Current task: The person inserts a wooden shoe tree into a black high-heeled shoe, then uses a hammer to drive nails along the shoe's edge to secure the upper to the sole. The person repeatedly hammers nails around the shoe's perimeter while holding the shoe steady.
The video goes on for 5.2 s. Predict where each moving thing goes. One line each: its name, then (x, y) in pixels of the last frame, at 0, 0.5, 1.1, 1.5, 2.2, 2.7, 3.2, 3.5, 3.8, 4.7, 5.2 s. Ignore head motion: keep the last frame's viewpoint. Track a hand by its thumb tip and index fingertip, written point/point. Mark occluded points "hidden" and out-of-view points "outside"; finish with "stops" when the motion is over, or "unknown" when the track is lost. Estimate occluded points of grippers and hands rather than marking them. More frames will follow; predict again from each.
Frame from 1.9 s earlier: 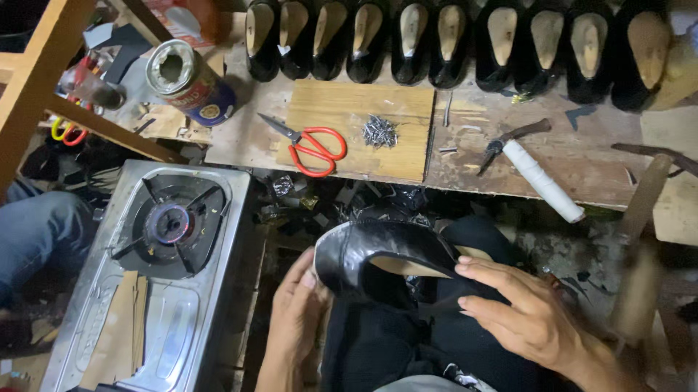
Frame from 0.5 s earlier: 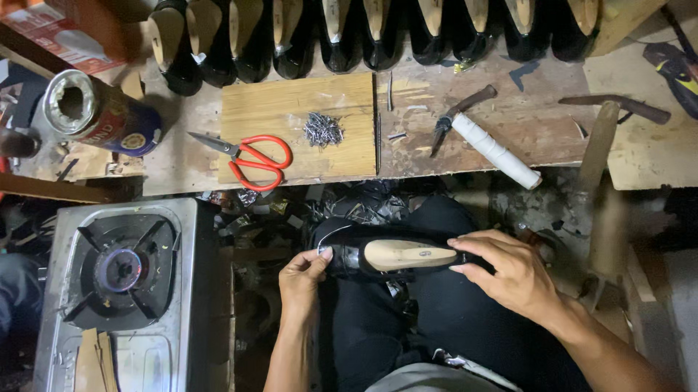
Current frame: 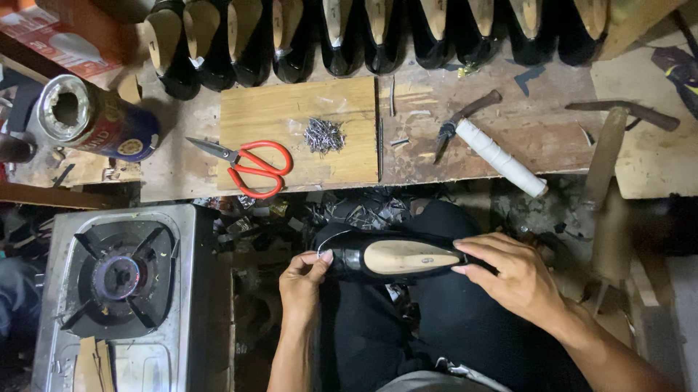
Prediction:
black shoe on a wooden last: (399, 258) (390, 250) (381, 246) (381, 245) (380, 246) (378, 247) (381, 257) (382, 260) (382, 259) (386, 270) (390, 271)
left hand: (329, 256)/(325, 258) (323, 248)/(322, 249) (315, 243)/(316, 248) (313, 241)/(312, 251) (313, 243)/(313, 250) (310, 242)/(309, 252) (309, 253)/(308, 262) (310, 257)/(310, 266) (308, 257)/(309, 264) (311, 272)/(311, 279) (315, 274)/(313, 281)
right hand: (460, 272)/(460, 247) (450, 262)/(452, 240) (442, 257)/(444, 235) (441, 258)/(441, 235) (439, 258)/(443, 236) (439, 258)/(440, 235) (443, 273)/(443, 248) (443, 272)/(445, 247) (446, 269)/(446, 242) (444, 286)/(445, 258) (447, 286)/(450, 260)

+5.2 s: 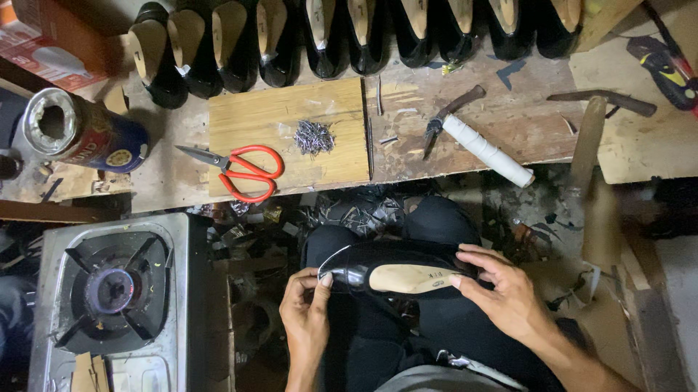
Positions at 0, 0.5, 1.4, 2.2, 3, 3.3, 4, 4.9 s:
black shoe on a wooden last: (401, 271) (398, 277) (396, 276) (398, 280) (412, 280) (392, 356) (378, 370) outside
lasting pliers with white-wrapped handles: (476, 367) (476, 367) (476, 367) (476, 367) (476, 367) (476, 367) (476, 367) (501, 337)
left hand: (327, 278)/(325, 286) (323, 283)/(322, 292) (322, 278)/(322, 283) (318, 283)/(320, 287) (344, 309)/(347, 319) (374, 384)/(353, 328) (374, 371)/(373, 339) (391, 386)/(382, 350)
right hand: (458, 283)/(459, 256) (454, 287)/(457, 250) (457, 298)/(449, 268) (460, 296)/(449, 268) (380, 332)/(372, 313) (402, 363)/(404, 328) (390, 363)/(382, 336) outside

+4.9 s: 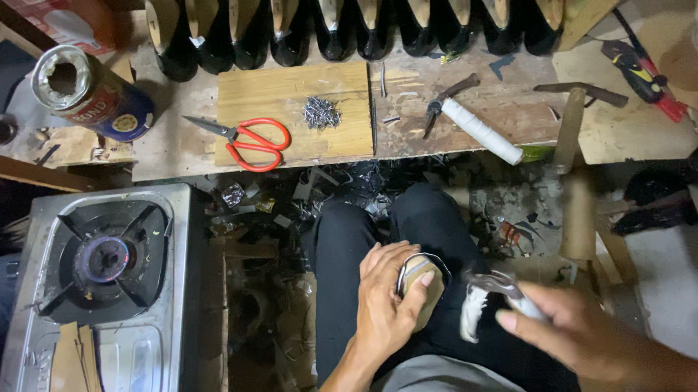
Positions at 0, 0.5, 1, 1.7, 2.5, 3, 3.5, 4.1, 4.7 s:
black shoe on a wooden last: (421, 287) (423, 291) (446, 306) (474, 319) (438, 271) (433, 263) (466, 291) (450, 286) (450, 275)
lasting pliers with white-wrapped handles: (499, 298) (532, 283) (509, 318) (537, 328) (480, 276) (485, 287) (516, 310) (489, 284) (480, 274)
left hand: (426, 280)/(416, 252) (432, 292)/(420, 261) (458, 310)/(450, 277) (486, 332)/(483, 293) (447, 271)/(442, 244) (439, 267)/(434, 238) (471, 302)/(469, 270) (457, 293)/(455, 262) (456, 277)/(451, 247)
right hand: (502, 322)/(499, 309) (500, 322)/(484, 278) (517, 328)/(526, 348) (539, 324)/(550, 337) (472, 286)/(481, 283) (478, 282)/(472, 288) (511, 305)/(522, 310) (480, 297)/(488, 291) (481, 291)/(494, 296)

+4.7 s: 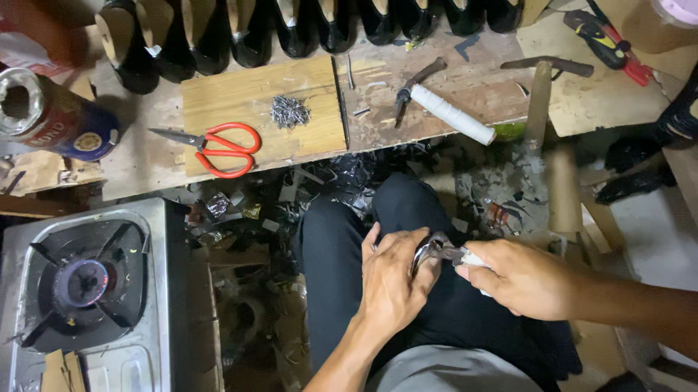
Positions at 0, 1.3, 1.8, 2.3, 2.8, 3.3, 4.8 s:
black shoe on a wooden last: (425, 261) (413, 252) (408, 266) (399, 265) (396, 268) (407, 277) (400, 274)
lasting pliers with white-wrapped handles: (467, 257) (454, 249) (446, 250) (432, 245) (427, 244) (445, 252) (443, 251)
left hand: (431, 263)/(425, 233) (416, 250)/(415, 222) (402, 248)/(406, 213) (390, 236)/(398, 208) (386, 236)/(392, 208) (397, 248)/(405, 220) (388, 243)/(393, 221)
right hand: (460, 275)/(476, 279) (443, 263)/(444, 267) (437, 258)/(453, 269) (424, 253)/(440, 259) (418, 250)/(434, 257) (431, 268)/(446, 278) (428, 255)/(435, 267)

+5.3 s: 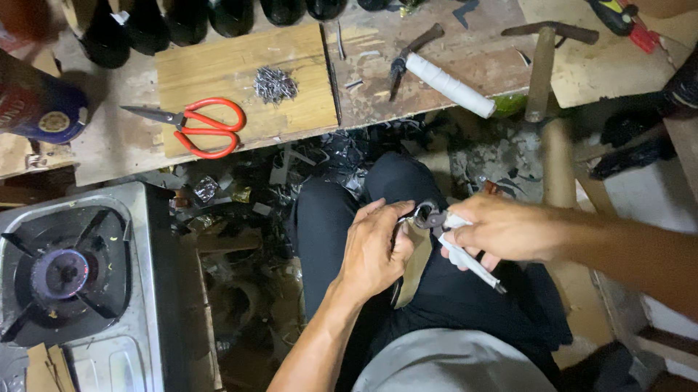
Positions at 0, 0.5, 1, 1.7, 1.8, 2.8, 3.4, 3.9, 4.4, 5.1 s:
black shoe on a wooden last: (414, 259) (419, 258) (404, 249) (406, 251) (407, 252) (411, 249) (401, 251) (396, 254) (403, 267) (400, 268)
lasting pliers with white-wrapped handles: (456, 238) (468, 241) (446, 229) (448, 230) (451, 235) (466, 243) (439, 233) (430, 235) (437, 241) (422, 249)
left hand: (401, 236)/(409, 207) (410, 241)/(417, 213) (397, 230)/(406, 198) (401, 232)/(409, 199) (402, 231)/(409, 199) (409, 246)/(416, 209) (397, 225)/(401, 193) (386, 223)/(394, 192) (395, 233)/(404, 204) (389, 221)/(394, 219)
right hand: (443, 240)/(445, 247) (451, 240)/(468, 257) (436, 240)/(451, 252) (447, 242)/(450, 250) (445, 241)/(449, 244) (457, 247)/(459, 260) (434, 245)/(448, 255) (425, 242)/(437, 246) (436, 257)/(456, 265) (426, 259)/(434, 260)

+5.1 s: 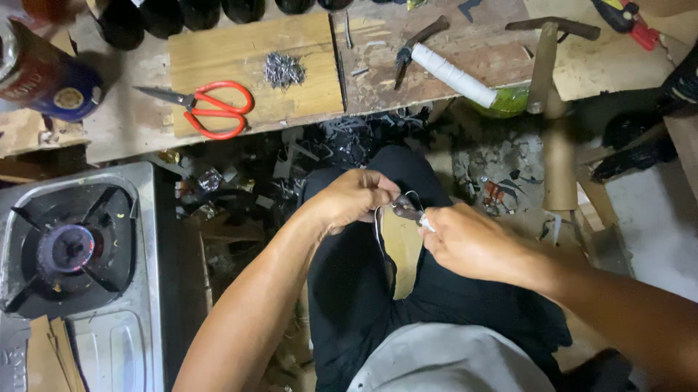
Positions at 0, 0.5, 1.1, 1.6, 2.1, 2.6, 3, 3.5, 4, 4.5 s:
black shoe on a wooden last: (400, 245) (409, 249) (427, 252) (406, 230) (386, 190) (389, 190) (402, 223) (416, 242) (398, 238) (403, 233)
lasting pliers with white-wrapped handles: (422, 220) (429, 225) (452, 300) (442, 303) stops
small metal nail: hidden hidden hidden hidden hidden hidden (403, 173) (403, 200) (392, 199) (393, 200)
left hand: (390, 198)/(396, 197) (399, 205)/(404, 203) (412, 217)/(411, 198) (379, 196)/(386, 174) (366, 161)/(371, 145) (370, 164)/(373, 147) (382, 186)/(385, 166) (397, 204)/(401, 178) (386, 203)/(387, 175) (394, 200)/(392, 192)
right hand: (426, 233)/(434, 235) (433, 239)/(443, 241) (455, 314)/(456, 292) (395, 119)/(397, 111) (287, 12)/(287, 10) (302, 10)/(308, 13) (415, 168)/(404, 169) (416, 204)/(412, 197) (406, 200)/(400, 193) (405, 197)/(406, 194)

